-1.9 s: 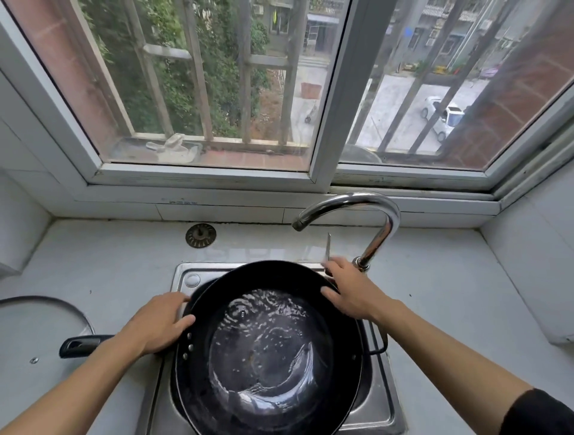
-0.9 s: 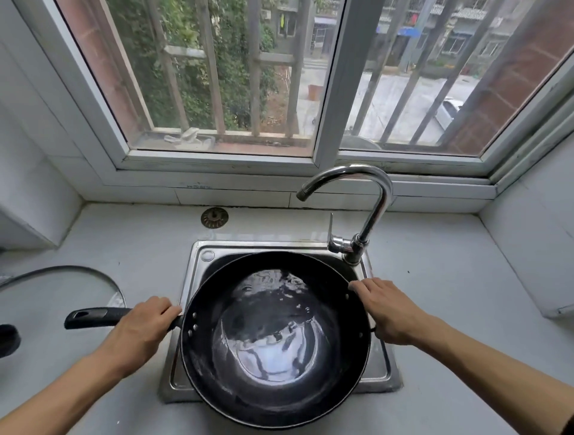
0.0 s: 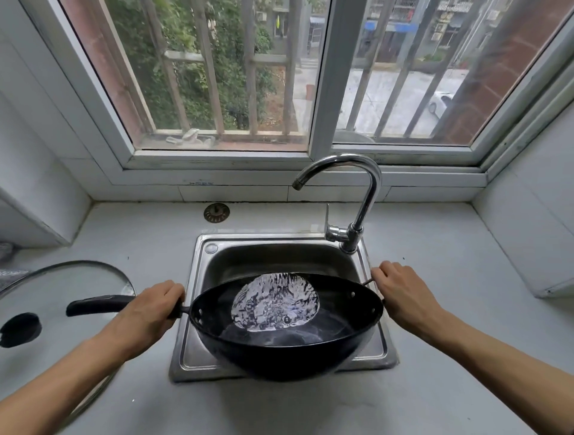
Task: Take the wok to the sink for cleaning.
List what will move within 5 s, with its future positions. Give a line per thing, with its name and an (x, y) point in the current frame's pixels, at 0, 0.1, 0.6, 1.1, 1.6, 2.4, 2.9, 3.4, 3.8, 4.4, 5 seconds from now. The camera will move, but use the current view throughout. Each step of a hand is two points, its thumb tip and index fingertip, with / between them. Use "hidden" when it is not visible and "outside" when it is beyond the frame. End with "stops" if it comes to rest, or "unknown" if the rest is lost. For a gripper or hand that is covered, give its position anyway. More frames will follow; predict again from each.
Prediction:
black wok with long handle: (285, 325) (285, 326) (288, 321) (286, 324) (289, 311) (289, 294) (288, 291) (290, 307) (291, 314) stops
left hand: (169, 319)/(176, 310) (172, 319)/(176, 310) (169, 319)/(174, 308) (172, 327)/(176, 315) (175, 332)/(182, 315) (186, 318)/(194, 306) (182, 310)/(190, 297) (173, 315)/(179, 301) (174, 308)/(174, 303) (167, 327)/(173, 311) (163, 322)/(172, 305)
right hand: (399, 296)/(384, 288) (399, 299)/(384, 291) (401, 290)/(385, 280) (394, 286)/(381, 274) (398, 275)/(386, 266) (402, 262)/(390, 255) (397, 261)/(391, 256) (399, 266)/(390, 259) (409, 275)/(391, 269) (417, 297)/(396, 284) (401, 303)/(370, 249)

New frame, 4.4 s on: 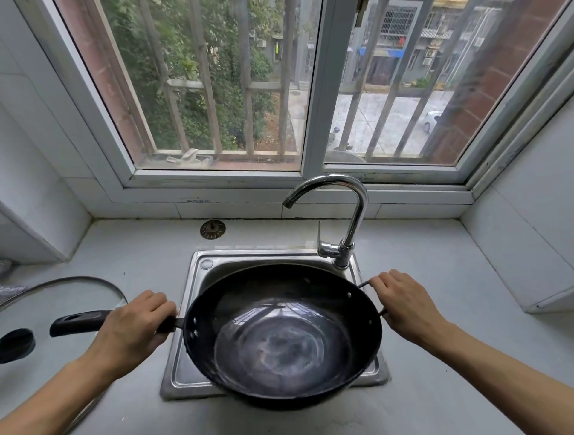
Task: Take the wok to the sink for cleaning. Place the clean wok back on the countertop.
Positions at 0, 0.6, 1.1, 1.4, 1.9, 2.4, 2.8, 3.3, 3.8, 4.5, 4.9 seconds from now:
black wok with long handle: (283, 334) (284, 331) (306, 333) (316, 338) (303, 381) outside hidden hidden hidden hidden hidden
left hand: (159, 341)/(165, 326) (156, 337)/(165, 319) (164, 335)/(187, 321) (175, 325)/(195, 311) (169, 313)/(183, 306) (263, 385)/(281, 390) outside unknown
right hand: (404, 311)/(384, 299) (389, 317)/(358, 264) (398, 325)/(368, 277) (415, 334)/(385, 278) (446, 425)/(422, 339) outside unknown

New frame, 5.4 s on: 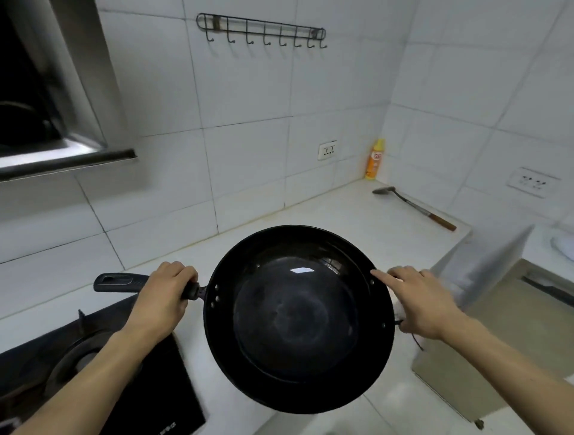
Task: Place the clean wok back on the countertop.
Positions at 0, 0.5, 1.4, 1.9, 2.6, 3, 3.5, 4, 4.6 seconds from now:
black wok with long handle: (299, 319) (274, 275) (241, 298) (235, 294) (234, 295) (233, 294) (230, 285) (223, 290) (222, 290)
left hand: (176, 300)/(190, 288) (173, 305)/(180, 286) (145, 362)/(150, 339) (141, 359)/(146, 334) (145, 359)/(148, 335) (152, 359)/(151, 341) (204, 373)/(192, 362) (247, 362)/(233, 355) (203, 351)/(196, 339)
right hand: (402, 325)/(373, 270) (334, 253)/(306, 227) (290, 261)/(259, 245) (282, 259)/(253, 242) (282, 259)/(253, 244) (279, 254)/(253, 237) (270, 275)/(259, 258) (272, 291)/(273, 274) (269, 311)/(271, 301)

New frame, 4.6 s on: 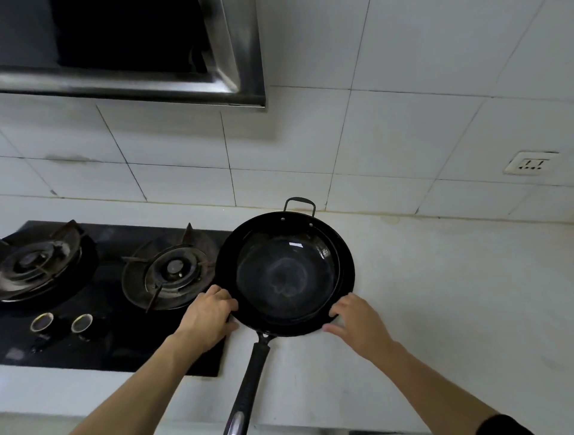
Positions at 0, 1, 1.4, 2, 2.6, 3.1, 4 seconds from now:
black wok with long handle: (285, 274) (316, 278) (315, 278) (308, 278) (298, 284) (294, 286) (291, 287)
left hand: (239, 320)/(241, 304) (291, 330)/(281, 318) (275, 324)/(274, 290) (283, 333)/(263, 314) (262, 334)/(248, 309) (249, 331)/(237, 308) (245, 334)/(235, 307)
right hand: (319, 327)/(330, 317) (363, 327)/(372, 316) (354, 333)/(365, 319) (357, 328)/(370, 311) (340, 339)/(357, 325) (326, 345)/(347, 332) (325, 344)/(344, 330)

